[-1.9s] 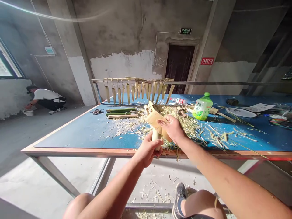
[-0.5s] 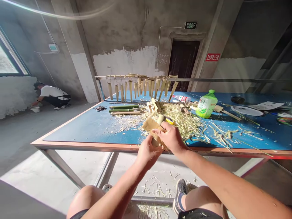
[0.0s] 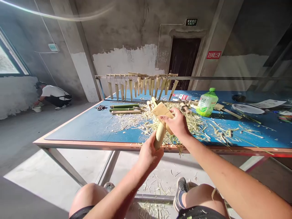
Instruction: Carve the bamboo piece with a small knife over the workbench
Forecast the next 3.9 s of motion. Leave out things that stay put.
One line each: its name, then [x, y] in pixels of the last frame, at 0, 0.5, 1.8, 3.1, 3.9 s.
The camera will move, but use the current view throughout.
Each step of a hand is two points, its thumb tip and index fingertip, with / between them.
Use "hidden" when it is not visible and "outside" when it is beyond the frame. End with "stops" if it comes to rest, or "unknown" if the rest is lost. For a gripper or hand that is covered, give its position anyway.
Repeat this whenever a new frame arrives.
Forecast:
short pale bamboo piece: [160, 133] [160, 141] [160, 103] [156, 111] [156, 113]
folded sandpaper sheet: [163, 114] [162, 120] [154, 104] [155, 106] [156, 107]
left hand: [160, 149]/[161, 134] [165, 152]/[164, 140] [160, 121]/[160, 113] [154, 123]/[156, 117] [154, 122]/[155, 115]
right hand: [159, 116]/[167, 116] [158, 125]/[163, 123] [156, 103]/[160, 105] [157, 107]/[161, 110] [158, 107]/[161, 109]

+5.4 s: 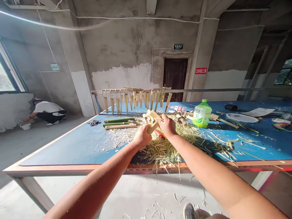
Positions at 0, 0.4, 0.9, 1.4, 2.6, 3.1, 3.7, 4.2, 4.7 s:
short pale bamboo piece: [153, 127] [152, 127] [154, 126] [154, 121] [147, 126] [152, 124] [148, 126] [152, 124] [147, 127]
folded sandpaper sheet: [156, 117] [151, 122] [158, 115] [174, 110] [153, 122] [160, 116] [154, 119] [160, 117] [151, 123]
left hand: [149, 137]/[151, 129] [149, 136]/[151, 129] [149, 136]/[151, 128] [152, 135]/[153, 127] stops
right hand: [156, 119]/[158, 121] [154, 121]/[156, 123] [157, 118]/[160, 120] [173, 109]/[174, 113] [151, 125]/[152, 124] [155, 118]/[157, 119] [151, 120]/[154, 121] [154, 119]/[156, 120] [150, 123]/[153, 124]

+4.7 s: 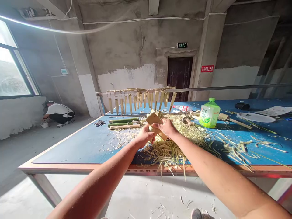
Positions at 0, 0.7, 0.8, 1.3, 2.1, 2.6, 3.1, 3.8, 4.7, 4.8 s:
short pale bamboo piece: [151, 127] [153, 128] [157, 125] [153, 129] [156, 125] [158, 122] [150, 119] [146, 117] stops
folded sandpaper sheet: [156, 123] [157, 121] [164, 115] [157, 121] [160, 116] [172, 112] [161, 119] [157, 121] [157, 128] [157, 130]
left hand: [159, 134]/[157, 129] [159, 135]/[157, 129] [160, 136]/[159, 129] [158, 137]/[157, 130] [158, 137]/[158, 130] [154, 134]/[155, 127] [155, 130]/[151, 123] [156, 125]/[150, 123] [153, 126]/[149, 122] [153, 127]/[149, 122]
right hand: [154, 123]/[157, 123] [156, 120]/[159, 122] [159, 116]/[162, 119] [156, 121]/[162, 123] [157, 118]/[162, 121] [169, 109]/[172, 113] [158, 119]/[162, 120] [157, 121]/[156, 118] [160, 116]/[157, 116] [154, 124]/[153, 123]

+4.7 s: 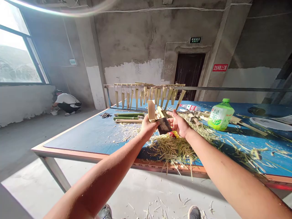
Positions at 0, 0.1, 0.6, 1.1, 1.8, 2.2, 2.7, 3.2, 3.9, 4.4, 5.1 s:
short pale bamboo piece: [151, 111] [153, 112] [161, 116] [163, 116] [164, 118] [164, 118] [163, 120] [165, 119] [163, 118] stops
folded sandpaper sheet: [164, 125] [164, 128] [172, 118] [170, 121] [172, 120] [173, 119] [166, 127] [174, 119] [172, 120] [166, 127] [168, 126]
left hand: [160, 123]/[156, 119] [160, 124]/[156, 119] [161, 129]/[161, 120] [161, 130]/[163, 120] [160, 131]/[163, 124] [160, 131]/[163, 123] [160, 132]/[164, 124] [161, 132]/[163, 126] [162, 131]/[163, 123] [162, 129]/[163, 126] [162, 128]/[160, 127]
right hand: [168, 113]/[164, 113] [161, 121]/[160, 119] [172, 112]/[173, 112] [168, 118]/[169, 119] [169, 118]/[172, 120] [169, 117]/[172, 120] [166, 122]/[169, 121] [169, 118]/[172, 120] [169, 118]/[171, 120] [166, 121]/[168, 121] [166, 121]/[169, 122]

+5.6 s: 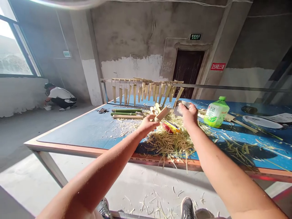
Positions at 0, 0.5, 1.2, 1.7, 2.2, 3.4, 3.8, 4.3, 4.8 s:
short pale bamboo piece: [162, 114] [154, 114] [155, 128] [154, 128] [153, 128] [151, 128] [151, 127] [150, 126] [149, 126]
folded sandpaper sheet: [181, 108] [171, 114] [162, 128] [161, 128] [160, 127] hidden [160, 128] [162, 126] [162, 127]
left hand: [159, 123]/[157, 117] [153, 110]/[146, 109] [152, 112]/[150, 111] [150, 111]/[148, 111] [150, 111]/[149, 110] [147, 110]/[149, 112] [147, 110]/[149, 113] [147, 108]/[148, 112] [144, 107]/[144, 111]
right hand: [180, 104]/[181, 104] [167, 112]/[169, 112] [155, 125]/[158, 124] [154, 126]/[157, 125] [153, 125]/[156, 125] unknown

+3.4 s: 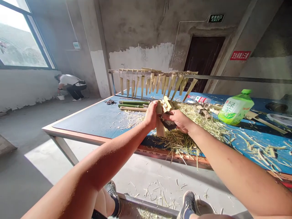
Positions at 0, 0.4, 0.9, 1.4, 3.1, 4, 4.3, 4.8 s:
folded sandpaper sheet: hidden [169, 121] [172, 119] [172, 120] [171, 121] [176, 125] [176, 117] [174, 118]

